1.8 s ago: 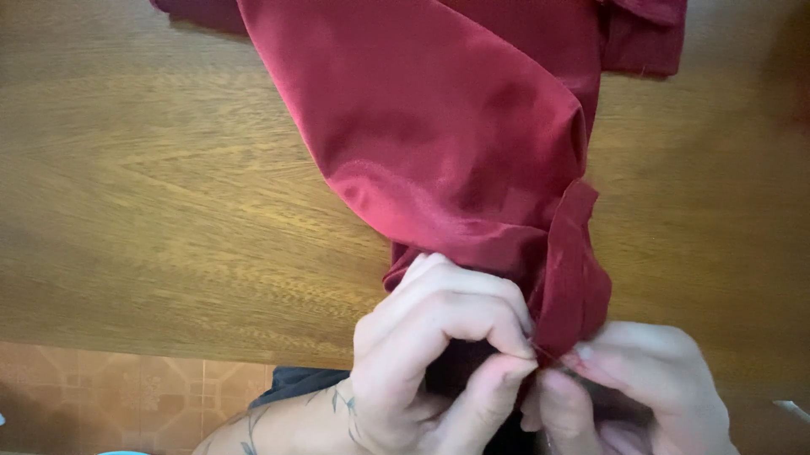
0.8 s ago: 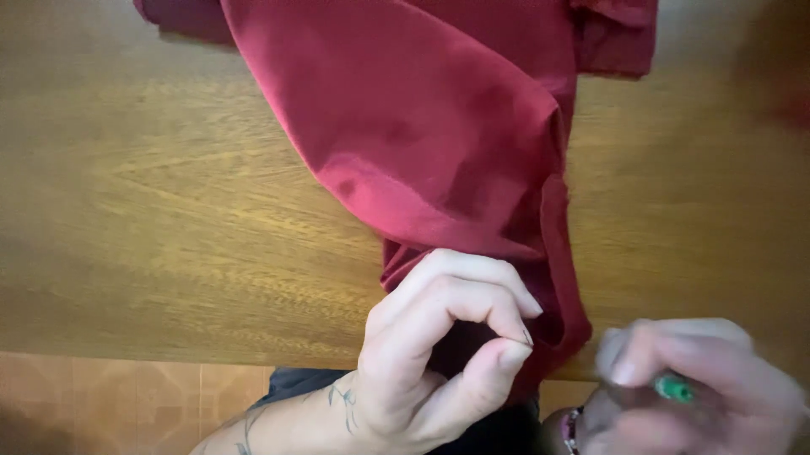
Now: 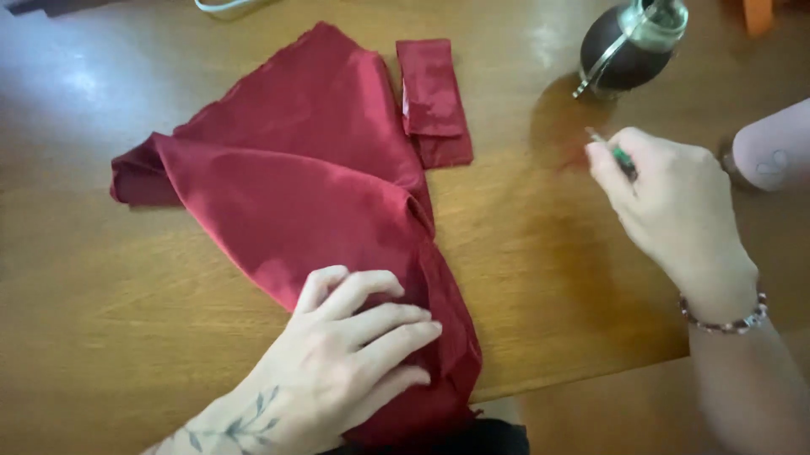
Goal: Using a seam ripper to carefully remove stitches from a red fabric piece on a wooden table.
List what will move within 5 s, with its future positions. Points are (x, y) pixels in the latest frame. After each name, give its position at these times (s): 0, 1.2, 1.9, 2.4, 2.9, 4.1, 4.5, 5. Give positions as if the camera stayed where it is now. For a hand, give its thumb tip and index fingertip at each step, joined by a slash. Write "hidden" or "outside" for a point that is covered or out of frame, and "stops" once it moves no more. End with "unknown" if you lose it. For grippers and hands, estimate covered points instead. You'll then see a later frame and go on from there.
large red satin fabric: (323, 221) (299, 144) (305, 167) (305, 161) (309, 164) (309, 169) (309, 168) (310, 176)
green-handled seam ripper: (621, 159) (481, 238) (484, 258) (459, 256) (472, 231) (474, 234) (462, 257) (471, 282)
left hand: (432, 370)/(433, 326) (386, 232)/(385, 207) (364, 266)/(387, 248) (401, 262)/(408, 237) (407, 267)/(393, 264) (390, 250)/(399, 229) (396, 257)/(403, 244) (399, 257)/(405, 241)
right hand: (596, 151)/(617, 175) (417, 239)/(422, 234) (409, 274)/(421, 231) (419, 259)/(413, 242) (415, 245)/(421, 251) (422, 243)/(420, 241) (413, 240)/(409, 237) (436, 253)/(439, 264)

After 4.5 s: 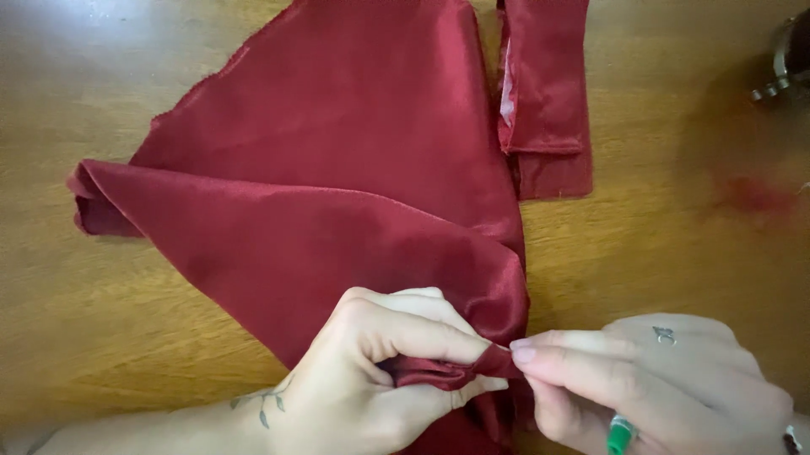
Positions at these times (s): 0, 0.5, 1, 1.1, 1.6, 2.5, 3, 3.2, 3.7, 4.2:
green-handled seam ripper: (620, 434) (597, 420) (721, 323) (775, 268) outside (697, 420) (669, 409) (646, 418) (642, 418) (617, 394)
left hand: (496, 386)/(512, 374) (501, 388)/(516, 369) (496, 379)/(505, 359) (492, 374)/(502, 361) (500, 364)/(499, 357) (493, 367)/(506, 332) (513, 409)/(527, 321) (525, 395)/(533, 335) (521, 358)/(516, 358) (529, 365)/(538, 369)
right hand: (522, 360)/(516, 352) (540, 353)/(540, 365) (651, 286)/(630, 299) (709, 236)/(696, 267) (752, 194)/(768, 188) (599, 377)/(587, 340) (547, 369)/(554, 336) (536, 381)/(541, 356) (520, 384)/(539, 349) (521, 374)/(535, 346)

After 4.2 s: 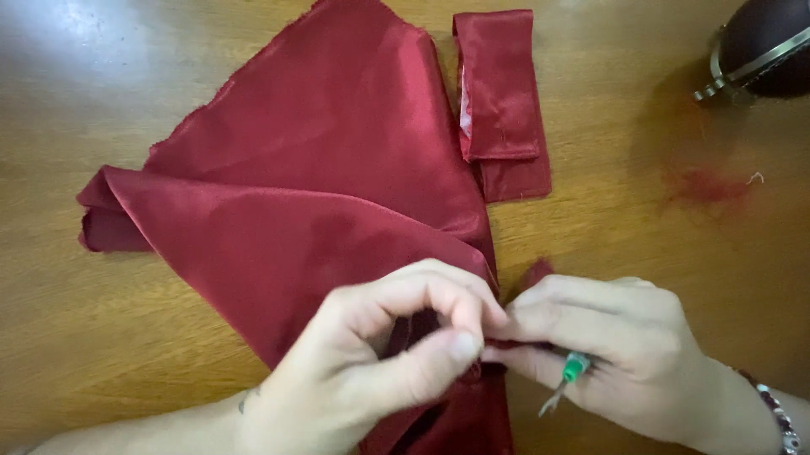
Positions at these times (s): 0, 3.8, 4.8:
large red satin fabric: (344, 215) (384, 228) (346, 204)
green-handled seam ripper: (572, 370) (598, 200) (600, 392)
small folded red fabric strip: (501, 105) (532, 64) (520, 71)
left hand: (474, 337)/(485, 343) (491, 391)/(485, 358) (486, 395)/(466, 387)
right hand: (487, 359)/(499, 333) (581, 164)/(580, 160) (504, 392)/(498, 376)

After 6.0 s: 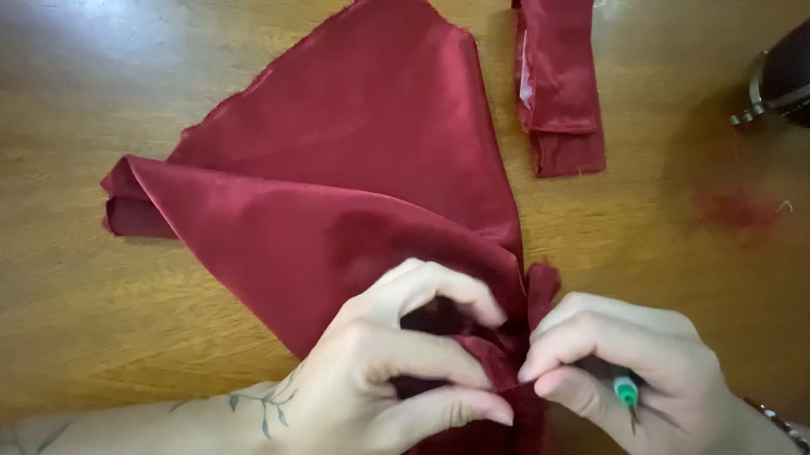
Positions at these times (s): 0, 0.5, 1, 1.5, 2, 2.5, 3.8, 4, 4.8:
green-handled seam ripper: (626, 392) (585, 315) (555, 421) (536, 410) (539, 403) (541, 385) (511, 370) (536, 383) (578, 363)
left hand: (501, 420)/(498, 404) (490, 420)/(488, 402) (483, 395)/(485, 381) (482, 390)/(485, 381) (482, 387)/(485, 375) (485, 378)/(494, 363) (482, 379)/(495, 364) (481, 379)/(491, 369) (494, 406)/(495, 416)
right hand: (544, 387)/(528, 383) (554, 346)/(521, 331) (578, 446)/(540, 387) outside/(549, 395) (558, 426)/(559, 394) (535, 383)/(510, 352) (532, 410)/(511, 351) (539, 394)/(510, 356) (561, 349)/(544, 355)

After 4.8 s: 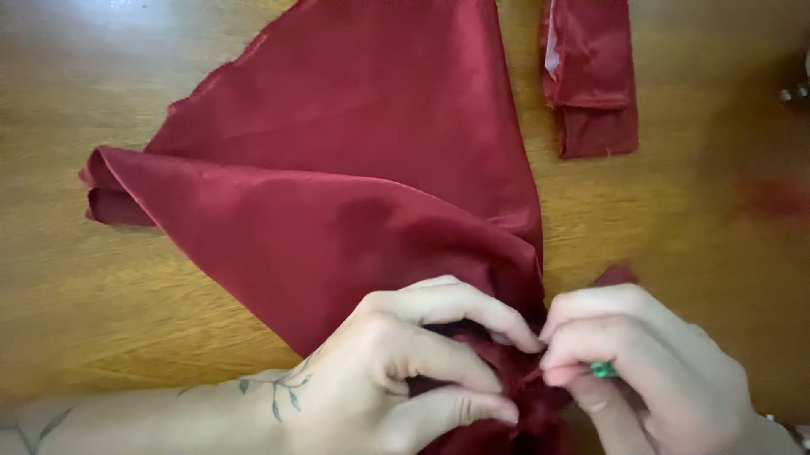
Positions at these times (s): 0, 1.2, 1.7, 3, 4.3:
green-handled seam ripper: (602, 370) (589, 349) (537, 380) (563, 398) (524, 363)
left hand: (509, 417)/(509, 428) (513, 453)/(523, 444) (499, 408)/(504, 384) (493, 392)/(504, 369) (500, 390)/(507, 367)
right hand: (585, 356)/(562, 358) (532, 383)/(538, 374) (565, 391)/(543, 360) (584, 391)/(551, 381) (546, 379)/(529, 358)

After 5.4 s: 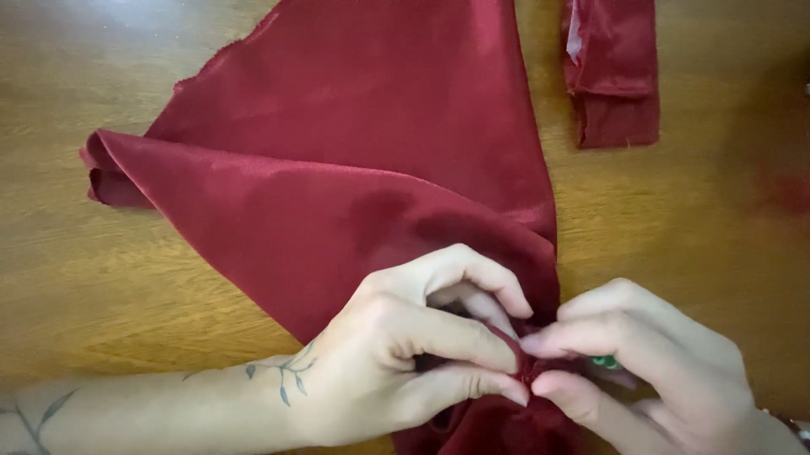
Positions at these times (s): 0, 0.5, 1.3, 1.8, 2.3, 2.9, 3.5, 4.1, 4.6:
green-handled seam ripper: (605, 361) (610, 352) hidden hidden (543, 376) (546, 366) (542, 364) (542, 361) (544, 356)
left hand: (516, 401)/(522, 381) (523, 400)/(525, 391) (515, 390)/(523, 370) (519, 389)/(527, 369) (519, 396)/(531, 378) (519, 388)/(535, 369) (517, 382)/(536, 361) (519, 380)/(532, 360) (520, 377)/(537, 356)
right hand: (544, 384)/(539, 351) (563, 377)/(567, 374) unknown

